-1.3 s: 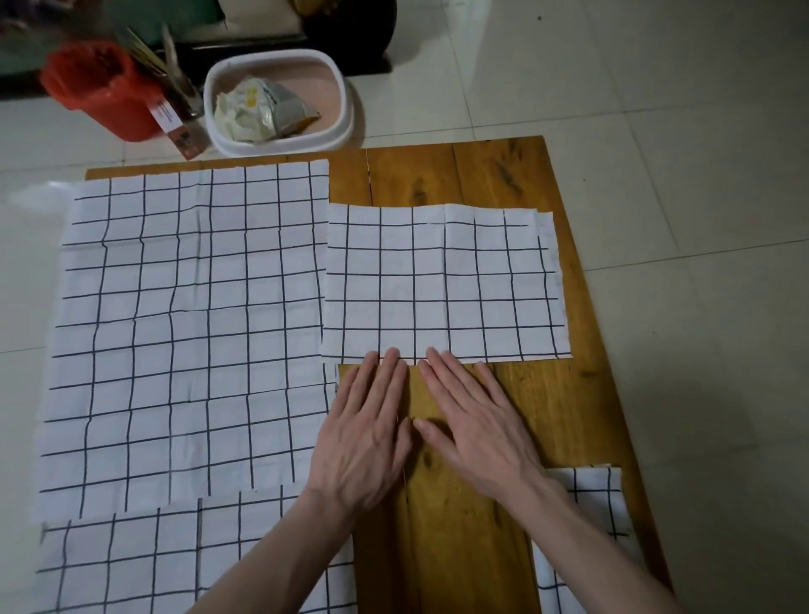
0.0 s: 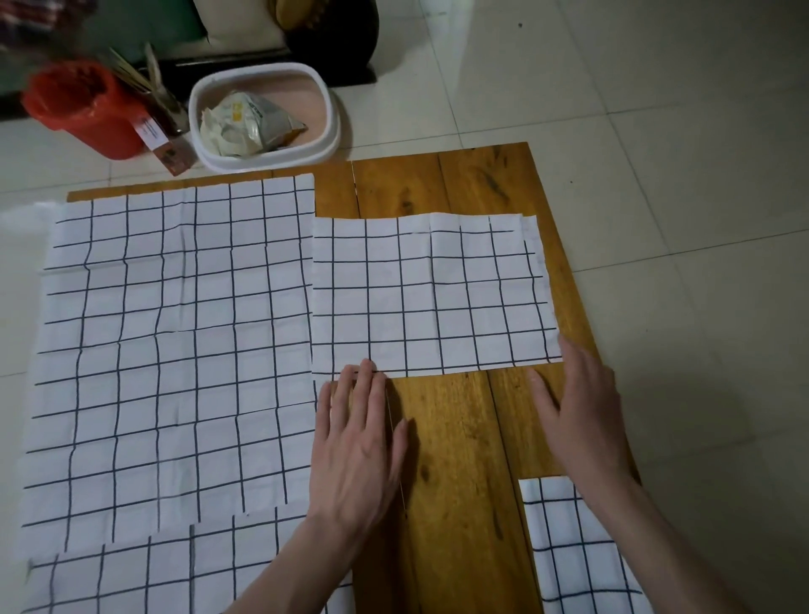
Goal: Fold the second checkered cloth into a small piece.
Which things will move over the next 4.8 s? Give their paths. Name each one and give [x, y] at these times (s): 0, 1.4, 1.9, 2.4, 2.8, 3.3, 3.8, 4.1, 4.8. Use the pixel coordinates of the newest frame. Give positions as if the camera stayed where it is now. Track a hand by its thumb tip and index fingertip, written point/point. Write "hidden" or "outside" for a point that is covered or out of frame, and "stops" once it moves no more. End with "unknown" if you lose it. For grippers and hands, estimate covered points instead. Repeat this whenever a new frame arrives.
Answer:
white checkered cloth: [434, 295] [429, 304] [390, 298] [382, 310] [388, 311] [441, 302] [449, 312] stops
left hand: [401, 419]/[376, 375] [466, 431]/[450, 377] [346, 407]/[323, 359] [335, 418]/[331, 357] [389, 437]/[393, 380] [398, 378]/[379, 339] [427, 440]/[424, 380] [424, 430]/[405, 377] [422, 427]/[403, 378]
right hand: [534, 370]/[559, 337] [504, 327]/[489, 318] [371, 368]/[369, 326] [340, 397]/[340, 343] [456, 334]/[429, 304] [463, 375]/[470, 340] [445, 403]/[439, 362] [431, 426]/[429, 374] [516, 409]/[517, 361]

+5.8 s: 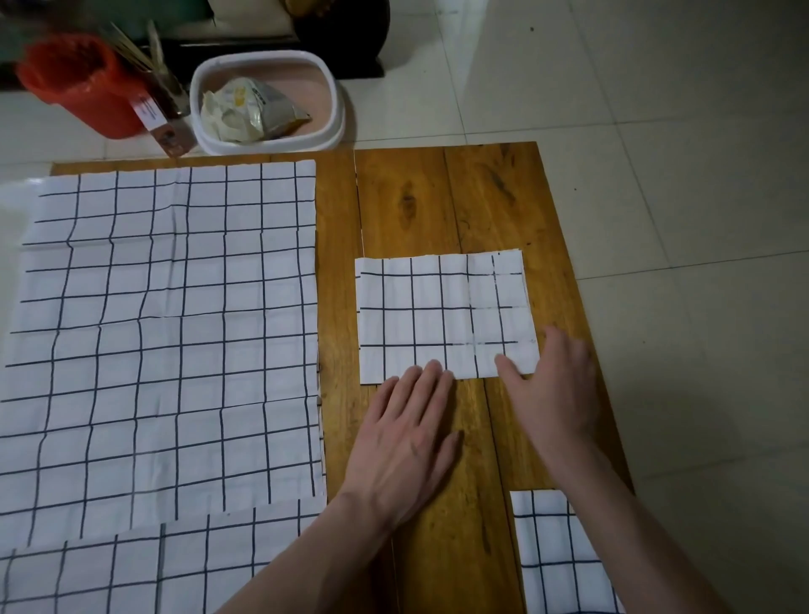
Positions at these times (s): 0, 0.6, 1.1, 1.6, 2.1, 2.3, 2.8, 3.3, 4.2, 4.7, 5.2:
white checkered cloth: [445, 317] [444, 315] [430, 311] [389, 301] [375, 304] [380, 315] [395, 316] [409, 312] [410, 313] [409, 313] [410, 345]
left hand: [456, 431]/[441, 372] [467, 437]/[444, 374] [438, 420]/[421, 365] [387, 413]/[366, 364] [377, 412]/[356, 356] [382, 418]/[370, 360] [386, 416]/[356, 360] [408, 419]/[381, 358] [394, 412]/[378, 356] [394, 408]/[379, 355] [381, 392]/[372, 353]
right hand: [502, 354]/[543, 327] [501, 353]/[508, 340] [492, 340]/[483, 333] [385, 340]/[391, 312] [366, 325]/[365, 310] [423, 310]/[411, 291] [438, 341]/[433, 310] [428, 365]/[431, 323] [439, 401]/[446, 347] [453, 378]/[458, 346] [413, 332]/[432, 278]

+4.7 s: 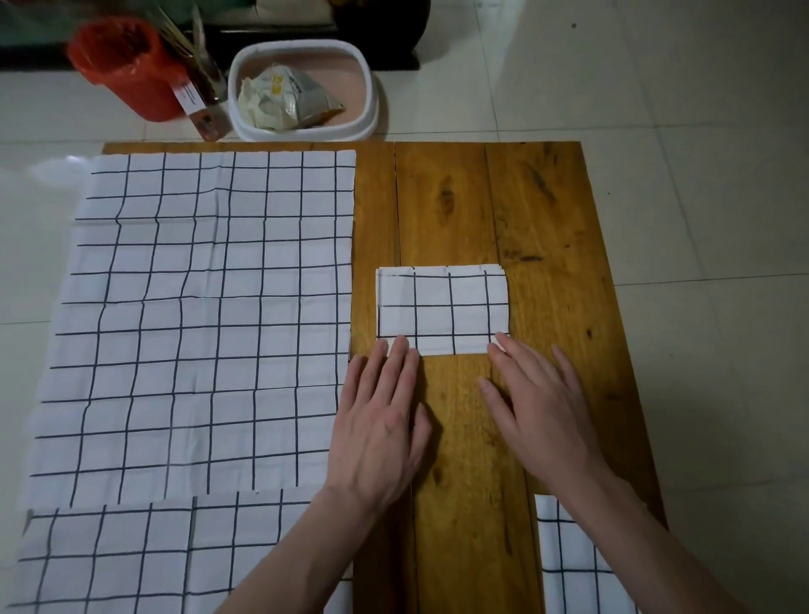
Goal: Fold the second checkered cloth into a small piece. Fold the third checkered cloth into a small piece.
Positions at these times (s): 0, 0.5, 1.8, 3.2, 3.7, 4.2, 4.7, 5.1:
white checkered cloth: [442, 309] [442, 341] [448, 452] [465, 609] stops
left hand: [423, 402]/[411, 349] [411, 385]/[403, 346] [401, 428]/[405, 435] [423, 598]/[414, 575] outside unknown
right hand: [484, 376]/[489, 346] [445, 328]/[468, 275] [485, 444]/[488, 431] [510, 592]/[516, 576] outside unknown

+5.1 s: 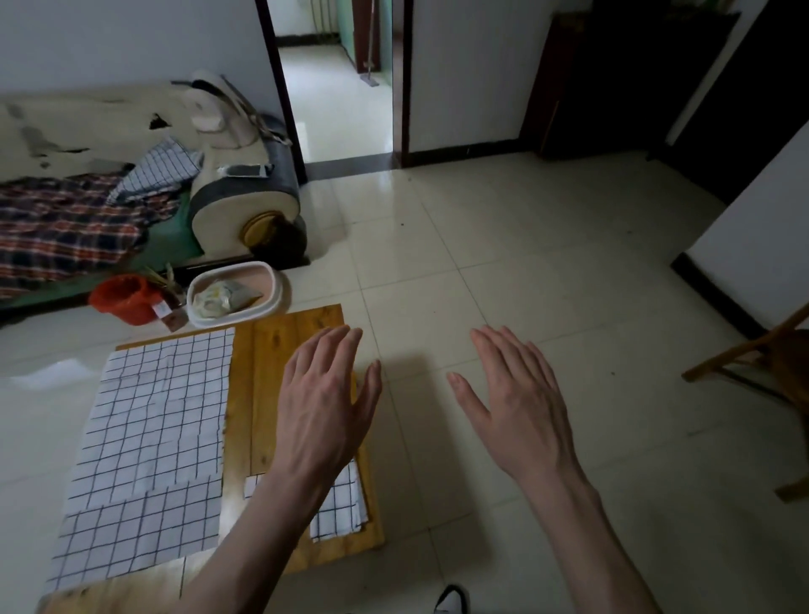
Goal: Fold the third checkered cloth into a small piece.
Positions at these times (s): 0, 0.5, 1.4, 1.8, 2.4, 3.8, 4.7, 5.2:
left hand: [376, 365]/[355, 333] [422, 283]/[399, 263] [337, 149]/[315, 145] [303, 120]/[281, 126] [235, 114]/[211, 121] [43, 207]/[35, 231] [95, 287]/[98, 312] [135, 344]/[138, 362]
right hand: [456, 371]/[478, 333] [486, 283]/[496, 256] [374, 136]/[374, 123] [336, 106]/[330, 101] [250, 83]/[239, 84] [12, 187]/outside [57, 287]/[28, 311] [97, 348]/[75, 373]

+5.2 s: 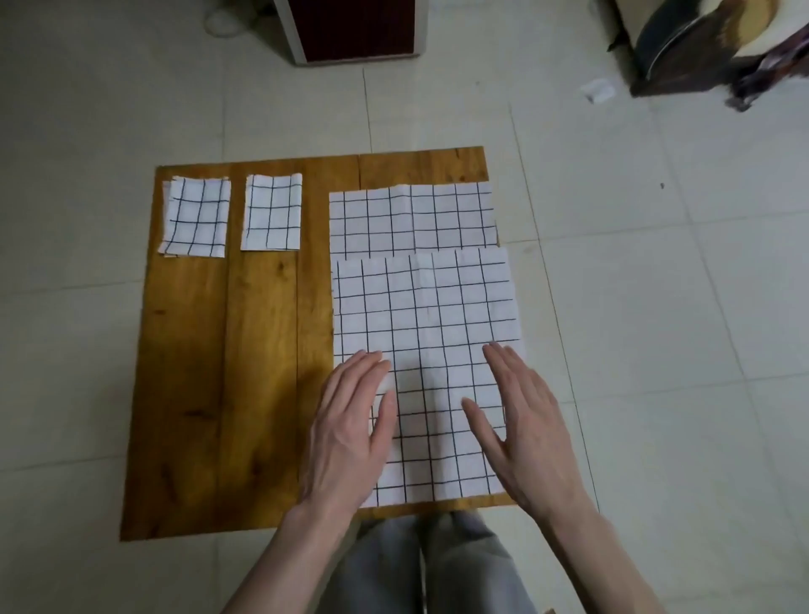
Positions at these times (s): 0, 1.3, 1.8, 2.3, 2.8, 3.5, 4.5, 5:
white checkered cloth: [427, 367] [416, 382] [402, 343] [374, 291] [405, 341] [403, 345] stops
left hand: [388, 392]/[388, 364] [385, 381]/[387, 375] [341, 332]/[349, 316] [315, 350]/[328, 323] [331, 432]/[359, 392] [402, 451]/[387, 400] [353, 442]/[332, 405] [352, 441]/[332, 405]
right hand: [468, 403]/[487, 350] [439, 373]/[439, 370] [461, 300]/[461, 301] [517, 319]/[495, 298] [505, 403]/[480, 373] [388, 439]/[399, 397] [438, 429]/[452, 391] [463, 419]/[483, 383]

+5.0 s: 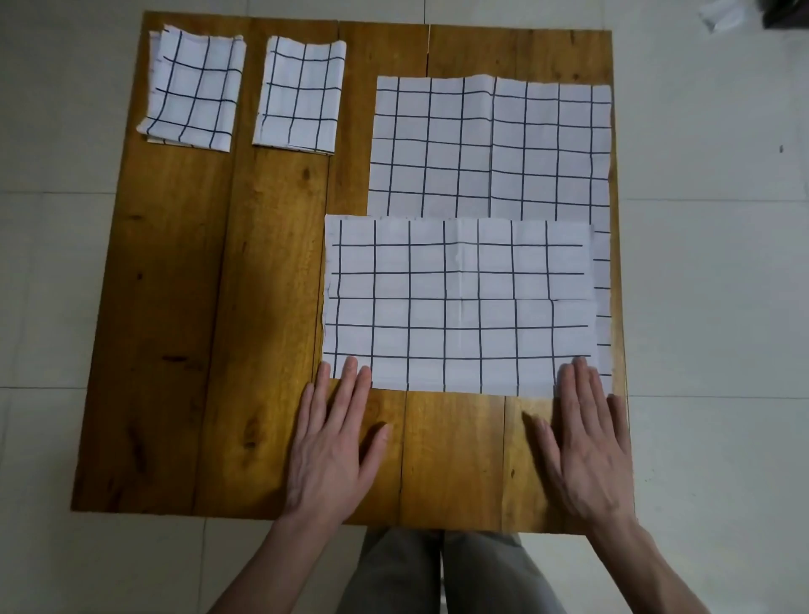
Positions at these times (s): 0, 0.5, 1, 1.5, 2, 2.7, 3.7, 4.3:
white checkered cloth: [460, 305] [458, 306] [457, 303] [457, 304] [490, 327] [445, 309] [401, 320] [412, 325]
left hand: [383, 423]/[360, 370] [426, 412]/[408, 359] [465, 414]/[449, 362] [471, 412]/[451, 363] [481, 379]/[460, 326] [421, 377]/[396, 329] [394, 411]/[395, 373] [415, 417]/[409, 384]
right hand: [540, 414]/[570, 368] [558, 382]/[590, 352] [551, 376]/[585, 365] [554, 362]/[594, 341] [604, 383]/[597, 383] [456, 390]/[466, 318] [415, 327]/[402, 298] [472, 282]/[466, 249]

